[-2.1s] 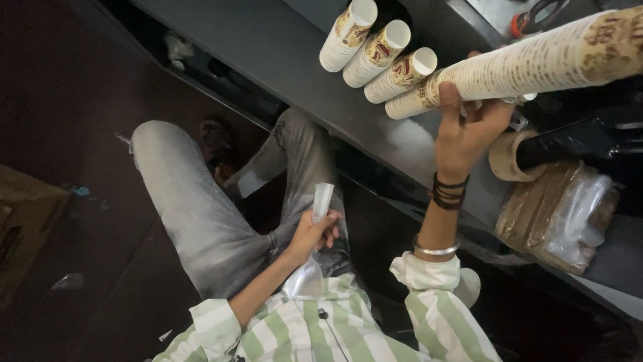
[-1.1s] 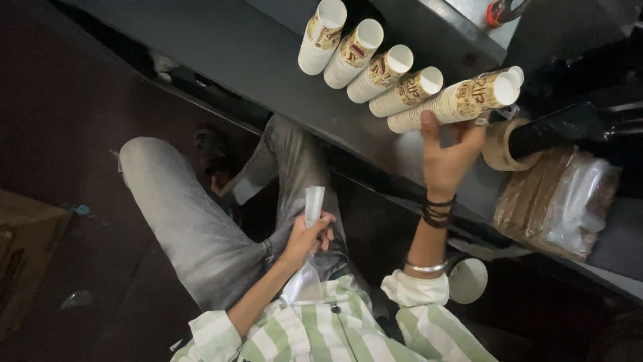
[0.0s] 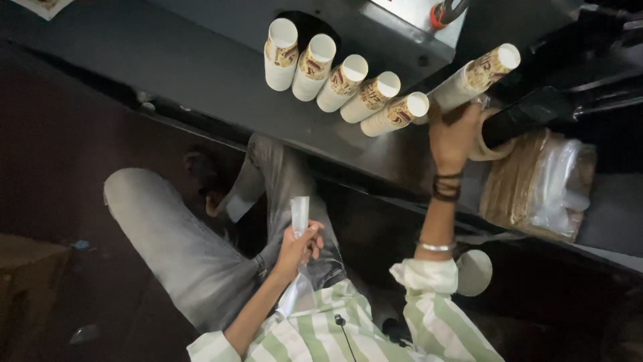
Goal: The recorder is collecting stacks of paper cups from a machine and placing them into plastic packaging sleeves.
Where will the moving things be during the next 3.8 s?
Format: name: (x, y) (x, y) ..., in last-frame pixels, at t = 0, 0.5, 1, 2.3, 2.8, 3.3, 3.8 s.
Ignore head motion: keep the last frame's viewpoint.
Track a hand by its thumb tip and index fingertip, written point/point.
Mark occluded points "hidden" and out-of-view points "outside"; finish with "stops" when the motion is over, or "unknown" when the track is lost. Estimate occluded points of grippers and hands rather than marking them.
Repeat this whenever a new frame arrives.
bundle of clear plastic sleeves: (300, 233) (299, 232) (300, 231) (283, 235) (240, 249) (238, 251) (234, 242)
stack of printed paper cups: (474, 77) (432, 125) (414, 129) (418, 145) stops
short stack of printed paper cups: (494, 64) (457, 119) (462, 113) (445, 104) stops
single clear plastic sleeve: hidden hidden hidden hidden (265, 242) (269, 254) (231, 276)
left hand: (316, 225)/(321, 228) (316, 224)/(321, 226) (316, 224)/(322, 226) (301, 233)/(303, 226) (265, 259)/(261, 235) (253, 250)/(255, 242) (255, 236)/(259, 232)
right hand: (429, 102)/(460, 89) (412, 133)/(450, 103) (425, 127)/(465, 97) (390, 186)/(407, 168) (265, 236)/(270, 237) (273, 231)/(275, 236) (258, 236)/(249, 229)

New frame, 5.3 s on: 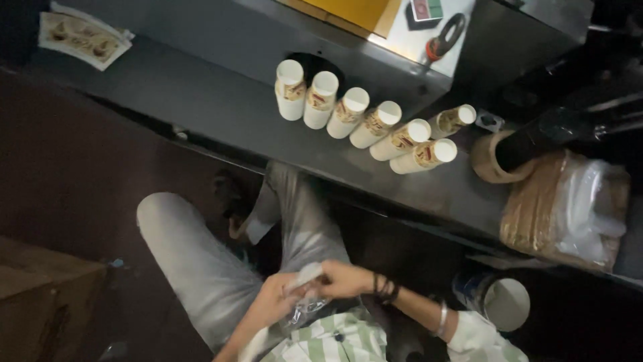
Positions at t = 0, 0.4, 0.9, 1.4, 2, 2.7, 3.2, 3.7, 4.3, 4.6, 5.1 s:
bundle of clear plastic sleeves: (304, 278) (380, 176) (313, 222) (251, 262) (239, 285) (156, 304) (256, 273) (242, 270) (233, 277) (239, 263) (257, 278)
stack of printed paper cups: (422, 157) (422, 157) (309, 280) (296, 286) (277, 326) hidden hidden hidden hidden hidden hidden
single clear plastic sleeve: (306, 305) (433, 181) (310, 278) (288, 286) (271, 327) hidden hidden hidden hidden hidden hidden
single clear plastic sleeve: hidden hidden hidden hidden hidden hidden (277, 260) (277, 264) (270, 282) (269, 295) (286, 312)
left hand: (303, 287)/(303, 286) (419, 177)/(423, 173) (336, 233)/(340, 233) (271, 272)/(278, 258) (258, 296)/(259, 270) (177, 300)/(144, 287) (267, 284)/(256, 252) (252, 266)/(264, 266) (247, 279)/(255, 271) (265, 271)/(268, 272) (277, 280)/(279, 279)
right hand: (307, 290)/(309, 286) (468, 143)/(465, 147) (343, 245)/(335, 253) (271, 236)/(264, 235) (252, 284)/(250, 271) (276, 253)/(270, 240) (267, 258)/(270, 248) (294, 234)/(297, 247) (273, 244)/(269, 248) (290, 251)/(288, 259) (280, 267)/(276, 265)

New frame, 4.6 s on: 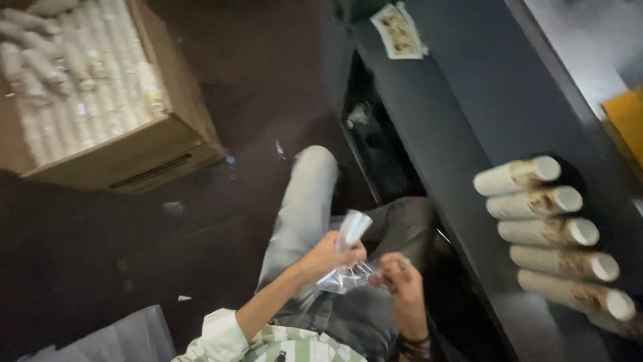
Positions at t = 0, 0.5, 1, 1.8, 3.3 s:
bundle of clear plastic sleeves: (349, 236) (348, 258) (370, 295) (487, 268) (339, 245)
stack of printed paper cups: (575, 294) (575, 294) (575, 294) (545, 287) (332, 300)
single clear plastic sleeve: (347, 279) (353, 302) (351, 321) (567, 254) (333, 296)
left hand: (364, 260)/(360, 262) (361, 274)/(359, 275) (364, 304)/(365, 304) (530, 270)/(527, 270) (337, 270)/(341, 256)
right hand: (391, 264)/(381, 268) (383, 268)/(379, 263) (359, 311)/(354, 293) (552, 291)/(563, 284) (348, 278)/(354, 255)

